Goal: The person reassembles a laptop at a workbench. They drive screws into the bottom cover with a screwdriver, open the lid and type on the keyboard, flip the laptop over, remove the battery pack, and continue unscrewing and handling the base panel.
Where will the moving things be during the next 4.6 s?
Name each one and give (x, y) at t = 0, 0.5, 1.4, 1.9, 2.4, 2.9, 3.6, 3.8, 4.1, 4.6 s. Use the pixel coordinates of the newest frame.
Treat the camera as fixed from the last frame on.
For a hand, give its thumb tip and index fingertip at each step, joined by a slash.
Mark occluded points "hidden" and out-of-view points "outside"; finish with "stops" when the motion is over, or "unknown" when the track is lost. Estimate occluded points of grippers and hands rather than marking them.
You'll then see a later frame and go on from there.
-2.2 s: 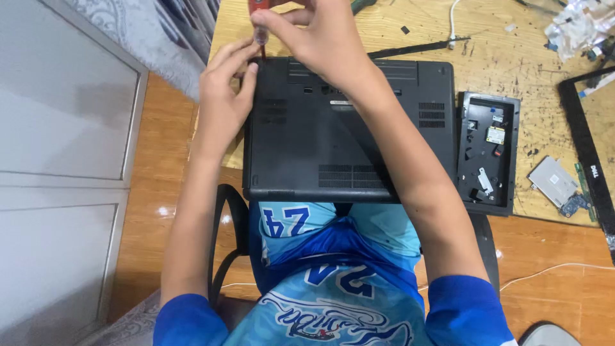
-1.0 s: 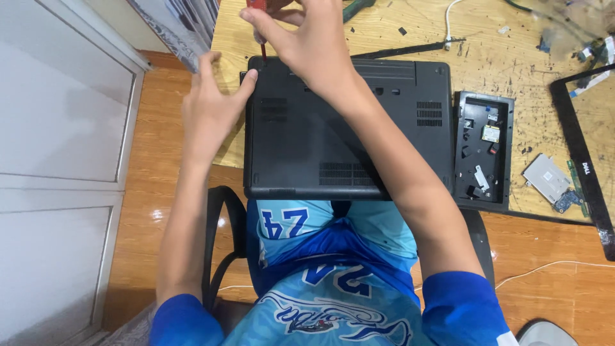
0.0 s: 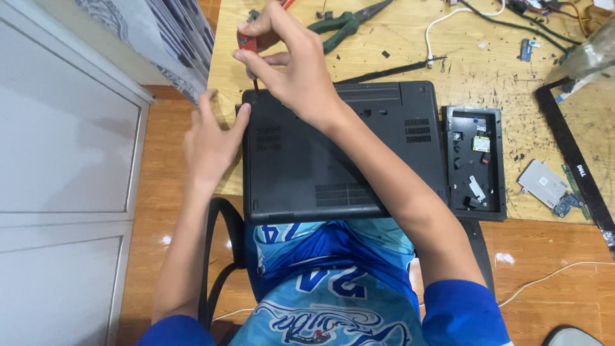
red-handled screwdriver: (250, 54) (271, 44) (246, 50) (250, 53) (254, 52) (253, 56) (269, 53) (259, 54) (250, 65) (251, 61)
left hand: (247, 108)/(212, 89) (249, 105)/(216, 85) (266, 100)/(249, 69) (261, 84)/(257, 75) (259, 82)/(262, 72) (261, 85)/(260, 76) (242, 101)/(256, 82) (247, 96)/(253, 86) (253, 97)/(253, 91) (254, 96)/(253, 93)
right hand: (238, 53)/(249, 30) (268, 58)/(279, 7) (245, 54)/(241, 30) (246, 58)/(255, 36) (240, 52)/(254, 36) (252, 65)/(253, 38) (266, 48)/(276, 17) (262, 55)/(263, 29) (256, 65)/(251, 43) (249, 59)/(249, 31)

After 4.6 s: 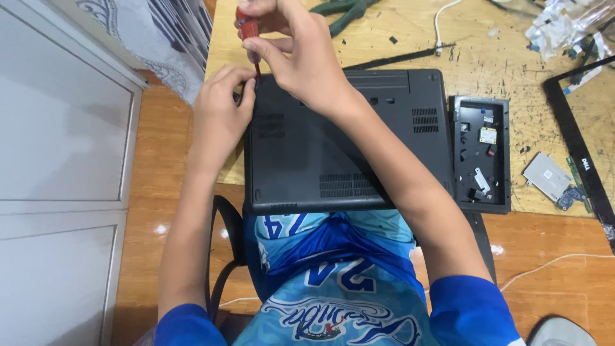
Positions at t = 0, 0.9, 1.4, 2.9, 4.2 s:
red-handled screwdriver: (252, 42) (392, 28) (408, 145) (466, 144) (477, 162)
left hand: (254, 81)/(252, 77) (279, 97)/(277, 84) (334, 145)/(316, 89) (405, 170)/(414, 153) (447, 228)/(488, 154)
right hand: (249, 40)/(249, 9) (402, 28)/(433, 6) (404, 153)/(426, 151) (414, 163)/(417, 143) (457, 188)/(484, 169)

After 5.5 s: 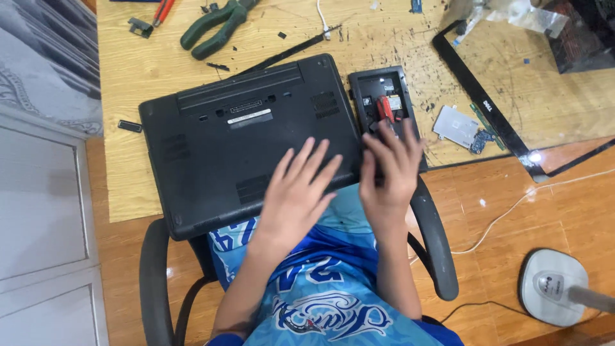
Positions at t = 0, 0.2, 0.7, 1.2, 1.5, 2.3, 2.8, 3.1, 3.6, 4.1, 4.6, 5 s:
black Dell laptop: (255, 144) (255, 144) (266, 149) (261, 153) (248, 133) (358, 89) (275, 156) (272, 171) (277, 159) (259, 144) (248, 141) (247, 155)
red-handled screwdriver: (387, 115) (395, 132) stops
left hand: (335, 197)/(338, 157) (294, 212)/(281, 160) (261, 218)/(257, 180) (251, 213)/(257, 195) (289, 214)/(234, 212) (252, 178)/(210, 157) (184, 182)/(182, 169) (172, 188)/(178, 171) (164, 156)/(163, 133) (283, 215)/(264, 172) (270, 204)/(257, 177) (270, 209)/(258, 183)
right hand: (373, 151)/(370, 135) (302, 195)/(301, 164) (285, 204)/(273, 170) (298, 191)/(273, 166) (301, 192)/(297, 158) (353, 184)/(358, 183) (356, 155)/(362, 137) (379, 162)/(374, 148) (402, 175)/(382, 185) (381, 150)/(349, 157) (370, 202)/(373, 171) (348, 206)/(345, 186)

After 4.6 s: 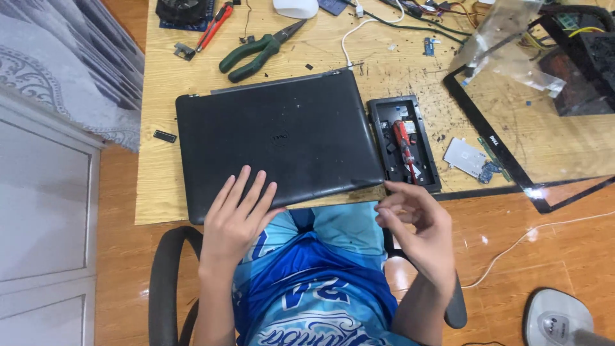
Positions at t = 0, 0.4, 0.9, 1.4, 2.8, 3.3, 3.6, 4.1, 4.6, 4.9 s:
black Dell laptop: (280, 144) (281, 155) (281, 156) (281, 156) (272, 146) (263, 138) (275, 128) (267, 123) stops
left hand: (284, 212)/(275, 185) (284, 215)/(276, 190) (281, 219)/(278, 192) (288, 229)/(294, 215) (291, 208)/(292, 194) (296, 221)/(297, 206) (297, 221)/(298, 205) (292, 195)/(271, 166) (256, 163)/(241, 137) (251, 160)/(234, 133)
right hand: (380, 215)/(384, 187) (359, 218)/(357, 198) (303, 219)/(295, 179) (316, 212)/(292, 184) (314, 141)/(292, 147) (301, 37)/(302, 42) unknown

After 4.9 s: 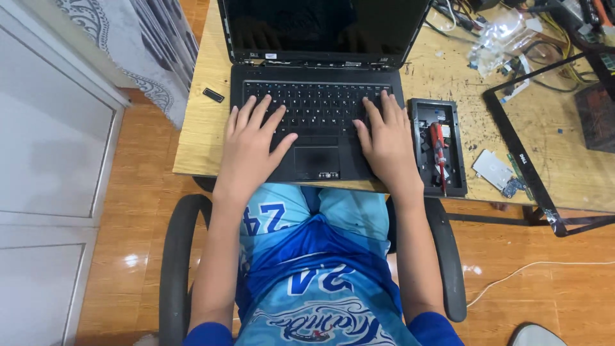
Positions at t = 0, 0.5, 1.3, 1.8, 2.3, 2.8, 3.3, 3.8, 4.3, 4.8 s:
left hand: (294, 136)/(282, 107) (296, 136)/(283, 98) (305, 136)/(293, 103) (293, 137)/(285, 129) (285, 145)/(286, 126) (299, 141)/(303, 110) (269, 139)/(262, 117) (295, 129)/(282, 106) (296, 161)/(284, 140) (295, 134)/(279, 112)
right hand: (358, 123)/(368, 98) (356, 124)/(371, 95) (387, 119)/(405, 98) (371, 119)/(391, 95) (336, 139)/(344, 109) (316, 149)/(323, 122) (306, 130)/(320, 108) (338, 144)/(335, 123) (311, 162)/(318, 125) (314, 162)/(322, 128)

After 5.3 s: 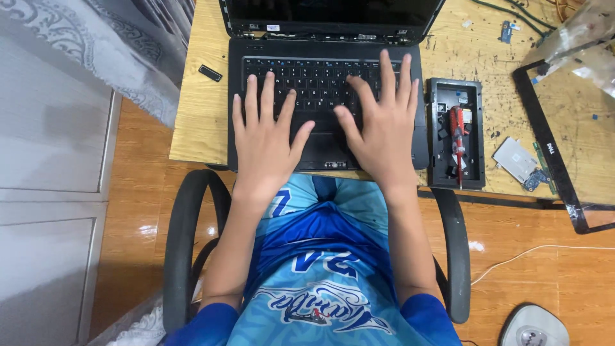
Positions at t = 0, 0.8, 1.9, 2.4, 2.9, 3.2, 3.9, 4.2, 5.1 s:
left hand: (309, 123)/(289, 91) (292, 144)/(272, 111) (282, 132)/(263, 96) (282, 131)/(260, 89) (284, 132)/(262, 92) (310, 145)/(294, 103) (297, 143)/(285, 112) (299, 142)/(288, 111) (304, 146)/(289, 109)
right hand: (334, 110)/(349, 82) (320, 144)/(329, 114) (330, 148)/(343, 112) (323, 141)/(332, 105) (351, 133)/(359, 100) (333, 148)/(343, 115) (371, 155)/(373, 142) (304, 230)/(324, 175) (335, 129)/(353, 88)

